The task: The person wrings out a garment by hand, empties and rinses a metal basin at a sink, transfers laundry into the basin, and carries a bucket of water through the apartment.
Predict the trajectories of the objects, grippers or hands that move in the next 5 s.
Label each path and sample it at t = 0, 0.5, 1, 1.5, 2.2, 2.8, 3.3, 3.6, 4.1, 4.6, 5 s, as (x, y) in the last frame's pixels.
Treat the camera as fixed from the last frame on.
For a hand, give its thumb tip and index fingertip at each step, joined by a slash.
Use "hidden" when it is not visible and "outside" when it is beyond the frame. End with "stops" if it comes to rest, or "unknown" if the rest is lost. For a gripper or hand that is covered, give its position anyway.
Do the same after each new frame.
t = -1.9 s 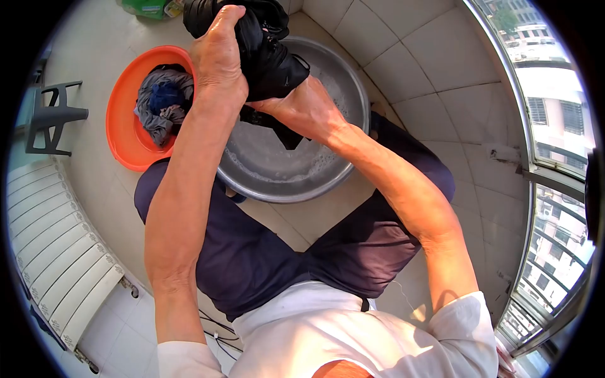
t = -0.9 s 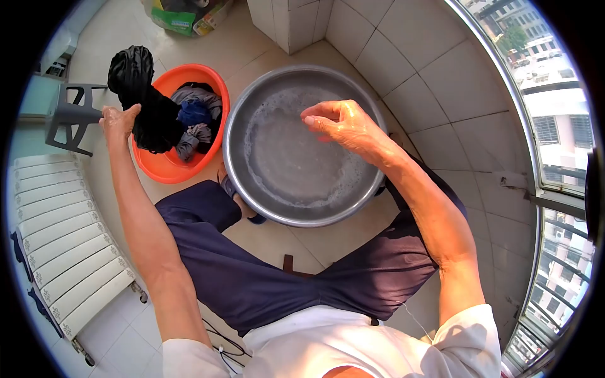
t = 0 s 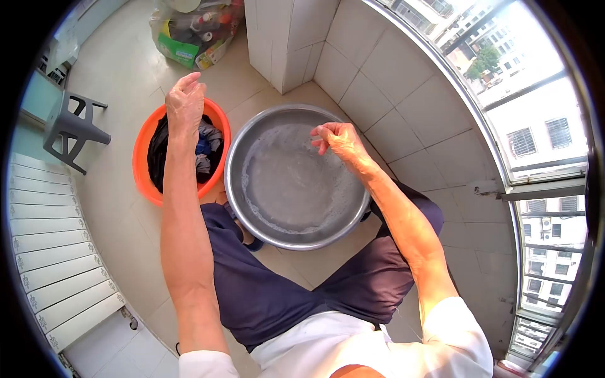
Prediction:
large metal basin: (297, 177) (297, 177) (297, 177) (302, 180) (294, 184) (296, 186) (312, 192) (348, 190) (387, 165) (443, 237) (469, 285)
left hand: (202, 86)/(198, 75) (247, 91)/(246, 80) (258, 110)/(256, 99) (248, 153)/(244, 151) (240, 186)/(229, 197) (243, 175)/(234, 182) (238, 163)/(225, 172) (262, 128)/(243, 135) (328, 50)/(295, 42) (455, 99)/(442, 87) (516, 179)/(514, 169)
right hand: (320, 131)/(314, 138) (362, 172)/(360, 150) (386, 177)/(374, 178) (389, 148)/(382, 145) (358, 161)/(366, 165) (360, 160)/(369, 167) (397, 175)/(404, 184) (449, 198)/(452, 208) (474, 230)/(478, 245) (489, 318)/(484, 334) (487, 363)/(479, 375)

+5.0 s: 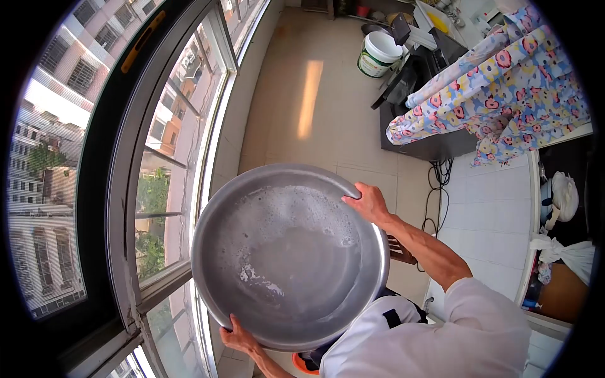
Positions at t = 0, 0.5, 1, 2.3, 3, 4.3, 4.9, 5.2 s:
large metal basin: (289, 256) (307, 156) (311, 74) outside outside (366, 4) (360, 5) (360, 4)
left hand: (230, 316)/(234, 326) (213, 205)/(207, 218) (226, 95)/(216, 106) outside outside unknown
right hand: (346, 199)/(359, 195) (375, 128)/(384, 129) (378, 76)/(387, 81) outside/(383, 2) (377, 10)/(376, 14) (375, 30)/(373, 33) stops

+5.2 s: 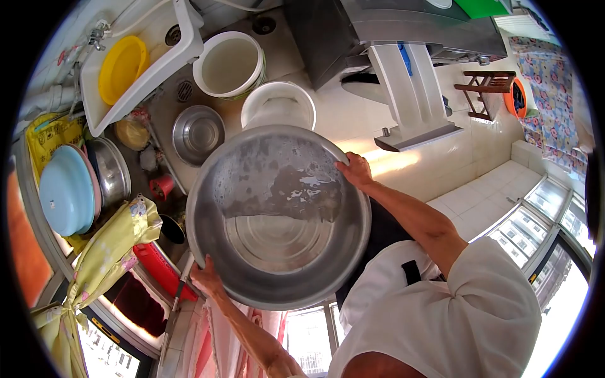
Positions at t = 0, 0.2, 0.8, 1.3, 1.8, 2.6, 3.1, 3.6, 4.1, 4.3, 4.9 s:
large metal basin: (278, 217) (278, 219) (275, 223) (273, 224) (275, 213) (278, 226) (275, 211) (269, 202) (265, 213) (264, 226) (276, 242)
left hand: (207, 256)/(204, 263) (206, 257)/(203, 263) (195, 256)/(191, 266) (186, 250)/(180, 262) (201, 256)/(201, 270) (203, 260)/(205, 270) (184, 222)/(184, 229) (171, 204)/(170, 210) (203, 271)/(204, 277) (204, 282)/(206, 290) (203, 283)/(204, 291)
right hand: (337, 164)/(347, 163) (336, 164)/(347, 163) (334, 165)/(344, 164) (335, 163)/(343, 161) (341, 160)/(350, 163) (338, 170)/(346, 172) (340, 155)/(346, 157) (339, 151)/(343, 158) (334, 156)/(345, 162) (332, 161)/(342, 166) (337, 174)/(334, 173)

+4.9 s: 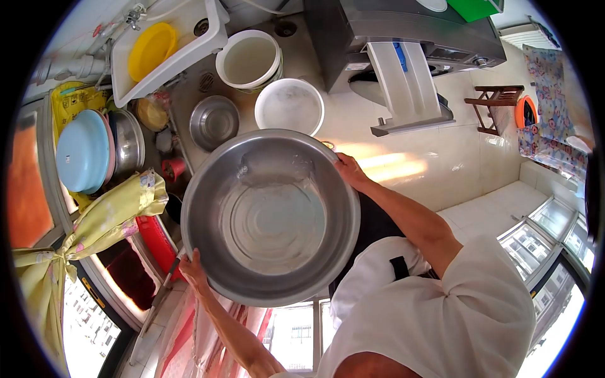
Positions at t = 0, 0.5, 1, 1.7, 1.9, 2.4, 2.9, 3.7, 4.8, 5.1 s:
large metal basin: (270, 217) (266, 178) (264, 142) (269, 133) (262, 155) (226, 240) (194, 236) (134, 136) (105, 101) (113, 93)
left hand: (195, 249)/(195, 258) (168, 175)/(175, 176) (181, 72)/(185, 73) (208, 29)/(213, 33) (165, 101)/(174, 100) (150, 283)/(151, 278) (160, 286)/(157, 275) (101, 200)/(101, 188) (82, 142)/(85, 134) (87, 136)/(91, 128)
right hand: (335, 161)/(333, 161) (340, 151)/(334, 147) (334, 143)/(330, 141) (333, 150)/(326, 148) (333, 150)/(327, 148) (292, 180)/(294, 172) (270, 183)/(269, 169) (235, 75)/(234, 66) (160, 47)/(165, 43) (168, 50)/(173, 44)

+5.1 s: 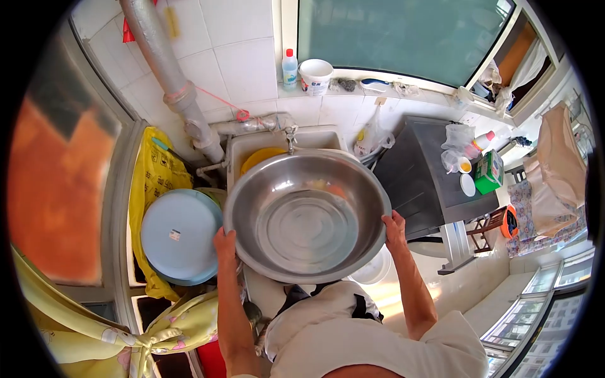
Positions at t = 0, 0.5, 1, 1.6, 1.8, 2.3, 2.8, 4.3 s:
large metal basin: (307, 217) (302, 211) (303, 206) (301, 205) (299, 205) (301, 206) (312, 205) (307, 207)
left hand: (233, 232)/(233, 225) (235, 234)/(231, 228) (253, 247)/(244, 243) (263, 257)/(252, 250) (262, 255)/(252, 248) (262, 256)/(252, 248) (263, 256)/(256, 251) (260, 256)/(248, 247)
right hand: (384, 217)/(381, 212) (374, 225)/(373, 222) (372, 222)/(376, 215) (290, 143)/(296, 141) (294, 146)/(296, 142) (308, 145)/(305, 135) (369, 197)/(378, 176) (365, 189)/(374, 183)

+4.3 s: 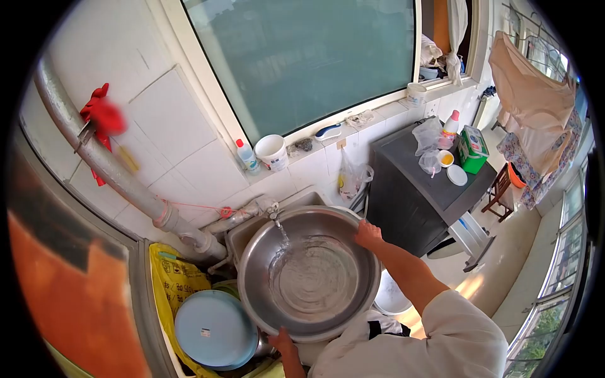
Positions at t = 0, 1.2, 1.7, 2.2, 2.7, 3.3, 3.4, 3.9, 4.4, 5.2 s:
right hand: (356, 236)/(363, 227) (357, 236)/(363, 227) (357, 235)/(363, 226) (357, 236)/(364, 226) (360, 235)/(363, 227) (359, 235)/(363, 227) (358, 235)/(363, 225) (357, 235)/(363, 226) (356, 235)/(363, 225) (408, 348)/(404, 352)

